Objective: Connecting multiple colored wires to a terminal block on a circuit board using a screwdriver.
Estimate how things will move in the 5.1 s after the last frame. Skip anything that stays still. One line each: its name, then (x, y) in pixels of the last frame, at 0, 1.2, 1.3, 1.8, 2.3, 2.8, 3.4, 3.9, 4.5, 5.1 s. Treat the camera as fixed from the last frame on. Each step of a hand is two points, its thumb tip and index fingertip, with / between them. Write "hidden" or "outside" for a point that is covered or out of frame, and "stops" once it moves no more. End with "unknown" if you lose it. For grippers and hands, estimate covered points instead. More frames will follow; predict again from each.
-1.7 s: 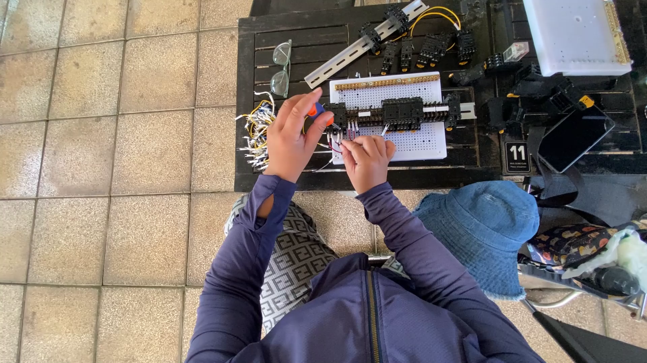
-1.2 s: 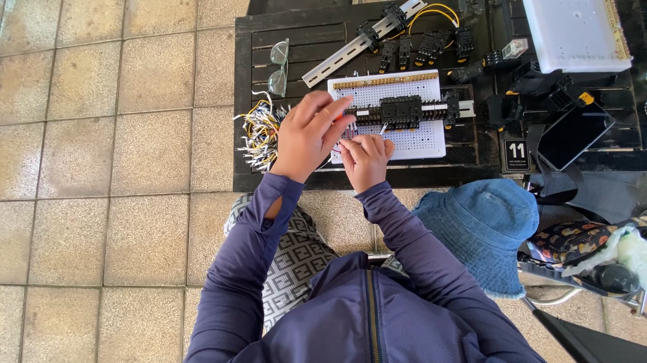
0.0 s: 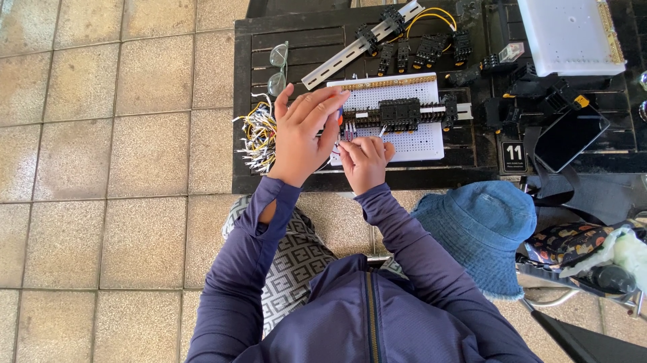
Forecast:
orange and blue screwdriver: (339, 117) (337, 118) (336, 116) (341, 107) (339, 110) (345, 109) (351, 109) (361, 111) (362, 111) (366, 101)
left hand: (336, 111)/(350, 97) (335, 113)/(344, 92) (334, 113)/(345, 88) (346, 110)/(349, 79) (347, 114)/(346, 87) (354, 112)/(353, 86) (360, 112)/(361, 87) (366, 102)/(381, 85) (375, 105)/(379, 81) (358, 96)/(373, 71)
right hand: (341, 145)/(341, 145) (367, 134)/(374, 124) (363, 135)/(367, 130) (363, 132)/(363, 128) (363, 132)/(361, 133) (361, 132)/(359, 127) (359, 131)/(363, 124) (363, 136)/(369, 124) stops

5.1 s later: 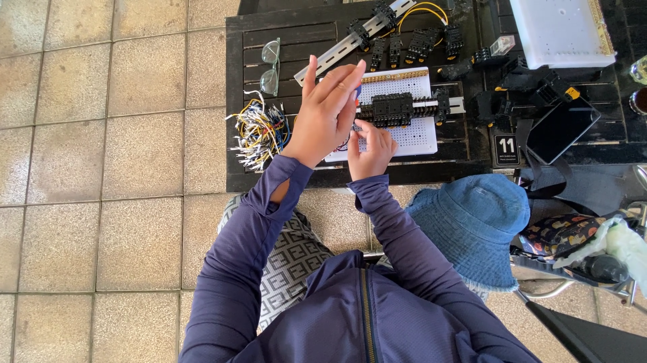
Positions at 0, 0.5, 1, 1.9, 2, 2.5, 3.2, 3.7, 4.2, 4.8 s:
orange and blue screwdriver: (357, 96) (356, 97) (356, 97) (356, 94) (353, 94) (349, 98) (349, 102) (235, 133) (235, 158) (245, 158)
dark wire with white ferrules: (343, 150) (343, 150) (342, 150) (342, 151) (342, 150) (342, 151) (338, 153) (324, 153) stops
left hand: (349, 91)/(363, 65) (360, 89)/(369, 75) (352, 88)/(364, 63) (348, 92)/(365, 66) (346, 91)/(362, 61) (344, 87)/(354, 62) (354, 89)/(362, 64) (232, 146)/(230, 143) (234, 178)/(235, 165) (242, 180)/(243, 167)
right hand: (355, 133)/(357, 123) (354, 131)/(358, 122) (355, 133)/(357, 122) (355, 132)/(357, 121) (355, 131)/(357, 121) (355, 132)/(358, 122) (354, 134)/(356, 123) (347, 133)/(351, 122) (257, 131)/(262, 135) (343, 119)/(344, 119)

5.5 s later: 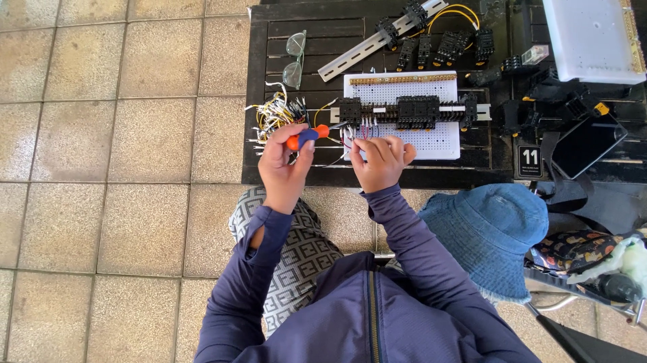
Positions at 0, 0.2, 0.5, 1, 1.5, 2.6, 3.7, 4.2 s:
orange and blue screwdriver: (316, 133) (332, 127) (345, 120) (348, 118) (351, 116) (369, 97) stops
left hand: (311, 143)/(300, 127) (327, 135)/(318, 117) (344, 126)/(339, 103) (349, 125)/(345, 100) (352, 120)/(350, 95) (375, 100)/(385, 68) (380, 94)/(386, 74) (359, 86)/(381, 56)

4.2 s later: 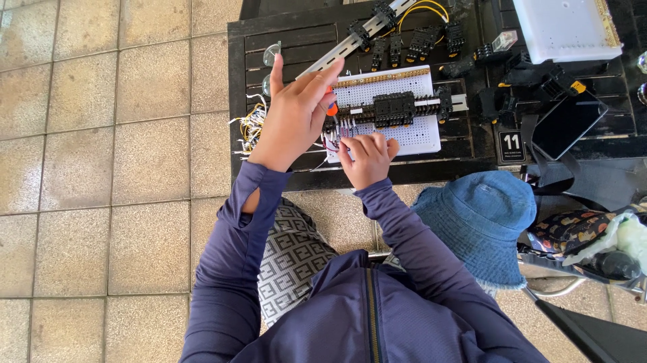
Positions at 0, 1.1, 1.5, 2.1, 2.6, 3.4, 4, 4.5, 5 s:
orange and blue screwdriver: (332, 105) (346, 100) (347, 99) (352, 104) stops
dark wire with white ferrules: (338, 150) (352, 152) stops
left hand: (325, 92)/(340, 62) (352, 103)/(358, 70) (353, 101)/(360, 69) (347, 108)/(373, 76) (342, 106)/(368, 79) (347, 104)/(369, 81) (346, 105)/(369, 81) (347, 103)/(368, 80) (349, 100)/(369, 80)
right hand: (343, 140)/(344, 142) (358, 135)/(368, 122) (361, 134)/(363, 130) (364, 131)/(365, 132) (364, 130)/(366, 131) (362, 131)/(363, 133) stops

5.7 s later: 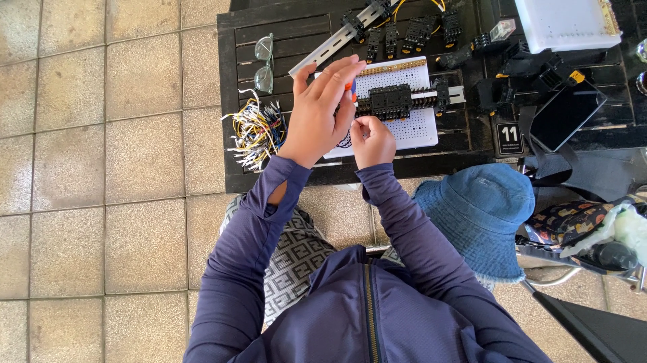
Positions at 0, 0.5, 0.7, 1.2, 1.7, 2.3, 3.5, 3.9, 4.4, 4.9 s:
left hand: (344, 92)/(363, 64) (351, 83)/(367, 59) (359, 87)/(364, 60) (355, 87)/(354, 60) (352, 86)/(351, 60) (350, 83)/(361, 65) (350, 81)/(357, 65) (358, 85)/(361, 70) (344, 80)/(357, 69) (344, 86)/(358, 59)
right hand: (357, 123)/(356, 125) (355, 122)/(356, 124) (355, 121)/(357, 123) (356, 122)/(356, 124) (356, 121)/(356, 124) (357, 122)/(356, 124) (339, 140)/(356, 122) stops

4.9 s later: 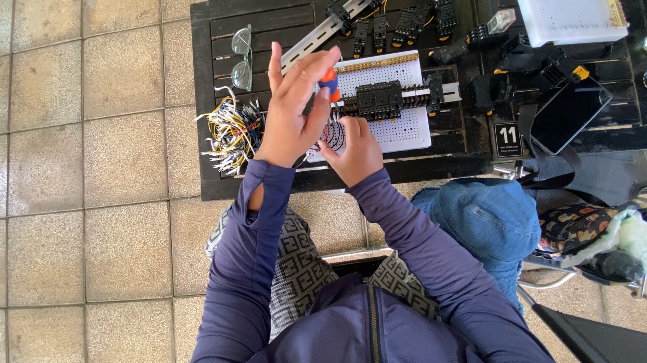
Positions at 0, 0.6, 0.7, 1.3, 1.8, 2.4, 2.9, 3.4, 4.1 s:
orange and blue screwdriver: (331, 87) (333, 84) (335, 82) (342, 86) (280, 80) (264, 99) (258, 99) (242, 102) (231, 100)
yellow wire with white ferrules: hidden hidden hidden (268, 138) (268, 138) (268, 138) (268, 138) (268, 138) (248, 151)
left hand: (321, 86)/(335, 55) (340, 82)/(343, 56) (337, 82)/(345, 56) (332, 89)/(354, 62) (272, 70)/(258, 36) (263, 91)/(247, 60) (255, 91)/(242, 62) (237, 94)/(215, 65) (220, 99)/(188, 78)
right hand: (323, 143)/(341, 123) (326, 143)/(341, 123) (327, 144)/(342, 123) (328, 146)/(342, 123) (313, 153)/(322, 124) (310, 162)/(304, 162) (306, 165)/(301, 164) (290, 150)/(288, 136) (283, 143)/(286, 153)

